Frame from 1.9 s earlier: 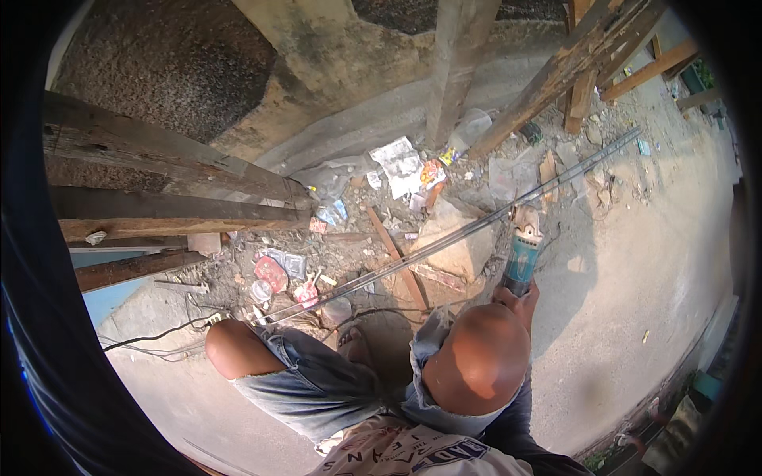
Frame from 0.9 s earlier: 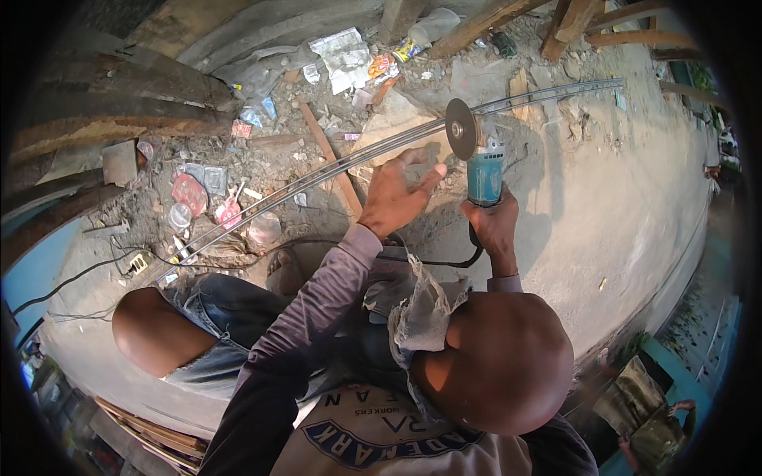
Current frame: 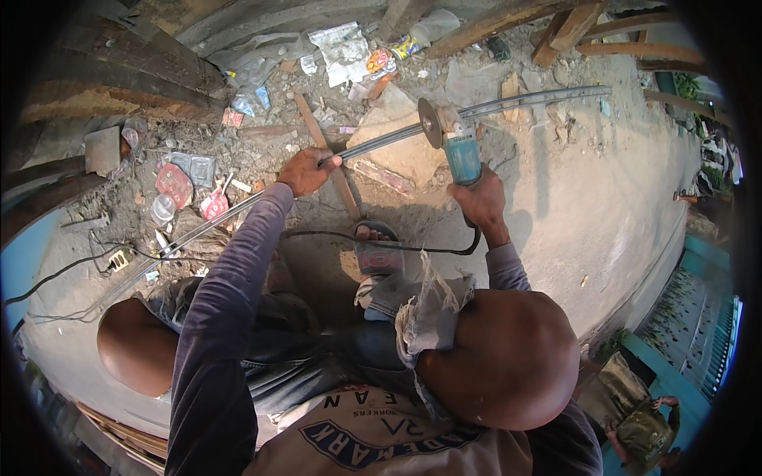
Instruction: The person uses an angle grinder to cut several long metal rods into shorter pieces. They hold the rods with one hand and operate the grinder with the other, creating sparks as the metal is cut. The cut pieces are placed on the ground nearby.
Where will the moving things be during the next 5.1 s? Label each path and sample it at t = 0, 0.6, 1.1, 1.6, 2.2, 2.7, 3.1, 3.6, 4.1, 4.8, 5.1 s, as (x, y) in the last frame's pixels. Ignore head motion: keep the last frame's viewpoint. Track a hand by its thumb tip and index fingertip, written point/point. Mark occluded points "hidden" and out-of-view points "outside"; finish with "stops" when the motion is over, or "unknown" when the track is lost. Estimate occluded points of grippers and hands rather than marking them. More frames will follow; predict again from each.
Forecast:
teal angle grinder: (460, 151) (449, 157) (442, 161) (430, 169) (420, 176) (410, 178) (403, 177) (398, 182) (392, 183) (384, 190) (380, 193)
bundle of long metal rods: (345, 155) (332, 161) (326, 166) (315, 172) (304, 178) (297, 181) (292, 183) (286, 186) (282, 188) (274, 192) (271, 193)
left hand: (340, 160)/(332, 163) (327, 165)/(317, 175) (321, 171)/(311, 180) (309, 176)/(299, 186) (299, 181)/(290, 189) (291, 186)/(285, 190) (286, 188)/(283, 191) (281, 191)/(279, 191) (275, 192)/(273, 193) (268, 196)/(265, 198) (265, 197)/(263, 199)
right hand: (452, 186)/(469, 175) (439, 192)/(459, 181) (432, 198)/(453, 186) (419, 206)/(439, 192) (408, 211)/(428, 201) (397, 214)/(419, 203) (390, 215)/(412, 203) (383, 219)/(406, 207) (379, 221)/(402, 208) (369, 228)/(390, 216) (366, 231)/(386, 218)

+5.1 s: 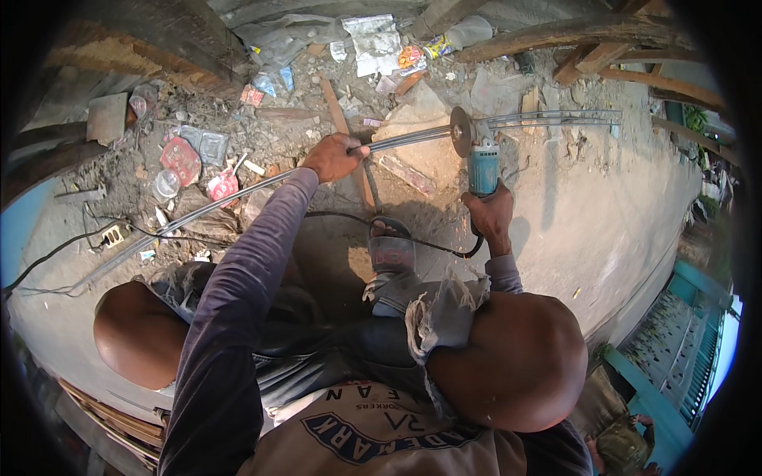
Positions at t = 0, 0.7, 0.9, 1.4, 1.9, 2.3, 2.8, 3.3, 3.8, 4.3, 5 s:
teal angle grinder: (482, 162) (477, 162) (475, 159) (472, 159) (469, 161) (460, 172) (450, 171) (439, 170) (433, 166) (433, 192) (413, 271)
bundle of long metal rods: (369, 148) (362, 149) (360, 148) (356, 150) (351, 150) (341, 152) (330, 157) (321, 157) (317, 157) (305, 159) (227, 190)
left hand: (365, 150)/(356, 153) (358, 151)/(350, 154) (356, 153)/(347, 156) (351, 153)/(345, 155) (346, 154)/(338, 159) (335, 156)/(331, 157) (325, 158)/(320, 160) (316, 161)/(312, 162) (312, 162)/(307, 162) (301, 164)/(297, 165) (176, 217)/(172, 218)
right hand: (468, 194)/(481, 186) (460, 194)/(473, 186) (458, 193)/(473, 185) (455, 192)/(470, 184) (452, 194)/(467, 187) (443, 206)/(458, 201) (432, 204)/(446, 197) (422, 204)/(437, 194) (416, 203)/(433, 196) (409, 227)/(421, 222) (375, 287)/(387, 286)

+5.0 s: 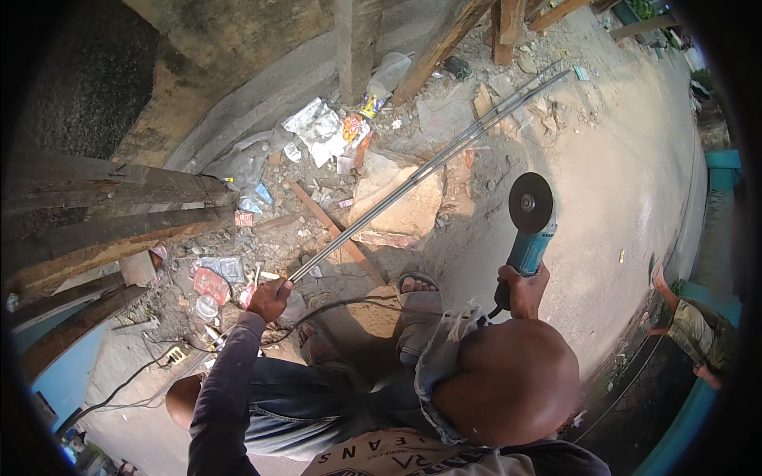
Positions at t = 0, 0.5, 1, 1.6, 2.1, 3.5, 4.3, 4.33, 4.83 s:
teal angle grinder: (527, 240) (540, 261) (497, 352) (390, 431) (372, 453) (362, 450) (173, 412) (168, 407) (137, 382)
bundle of long metal rods: (333, 245) (358, 207) (430, 142) (363, 145) (349, 166) (278, 247) (144, 361) (145, 361) (133, 371)
left hand: (291, 283)/(284, 288) (367, 201)/(359, 206) (469, 134)/(457, 138) (393, 131)/(388, 128) (375, 164)/(374, 151) (377, 155)/(378, 147) (128, 377)/(129, 369) (132, 381)/(133, 373) (132, 388)/(132, 385)
right hand: (505, 267)/(512, 263) (514, 278)/(519, 276) (462, 367)/(469, 366) (358, 433)/(367, 431) (340, 450)/(348, 450) (331, 447)/(336, 447) (173, 423)/(177, 421) (169, 419)/(173, 416) (143, 401)/(148, 394)

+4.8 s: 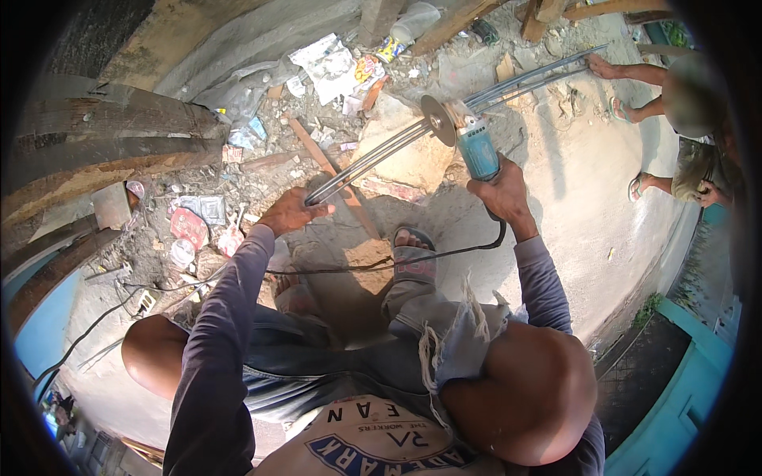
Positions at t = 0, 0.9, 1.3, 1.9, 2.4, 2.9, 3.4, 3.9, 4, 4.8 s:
teal angle grinder: (473, 144) (471, 156) (475, 162) (473, 173) (473, 178) (464, 185) (457, 188) (455, 189) (457, 191) (436, 209)
bundle of long metal rods: (360, 167) (353, 167) (357, 163) (347, 170) (334, 179) (339, 176) (333, 176) (332, 186) (328, 187) (326, 187)
left hand: (332, 210)/(315, 213) (315, 203)/(298, 215) (309, 202)/(300, 212) (304, 206)/(295, 217) (304, 206)/(290, 221) (304, 210)/(289, 220) (299, 209)/(289, 221) (299, 217)/(284, 226) (298, 216)/(284, 224) (293, 217)/(293, 208)
right hand: (475, 183)/(485, 169) (466, 198)/(482, 182) (466, 202)/(482, 187) (461, 211)/(478, 200) (459, 217)/(470, 204) (451, 221)/(466, 208) (441, 226)/(457, 210) (438, 226)/(453, 213) (440, 229)/(452, 217) (417, 244)/(430, 227)

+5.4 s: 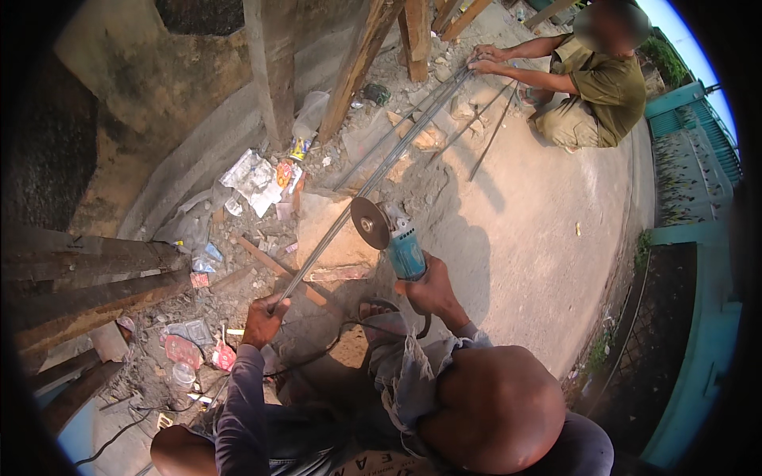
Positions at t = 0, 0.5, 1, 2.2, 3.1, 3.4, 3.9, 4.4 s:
teal angle grinder: (401, 249) (421, 245) (434, 219) (398, 218) (401, 222) (408, 225) (402, 224) (392, 214)
bundle of long metal rods: (310, 262) (311, 265) (307, 269) (304, 271) (303, 273) stops
right hand: (400, 283)/(406, 265) (414, 281)/(420, 267) (430, 259)/(436, 247) (406, 251)/(417, 232) (407, 253)/(418, 235) (413, 258)/(424, 240) (408, 255)/(419, 237) (399, 248)/(410, 230)

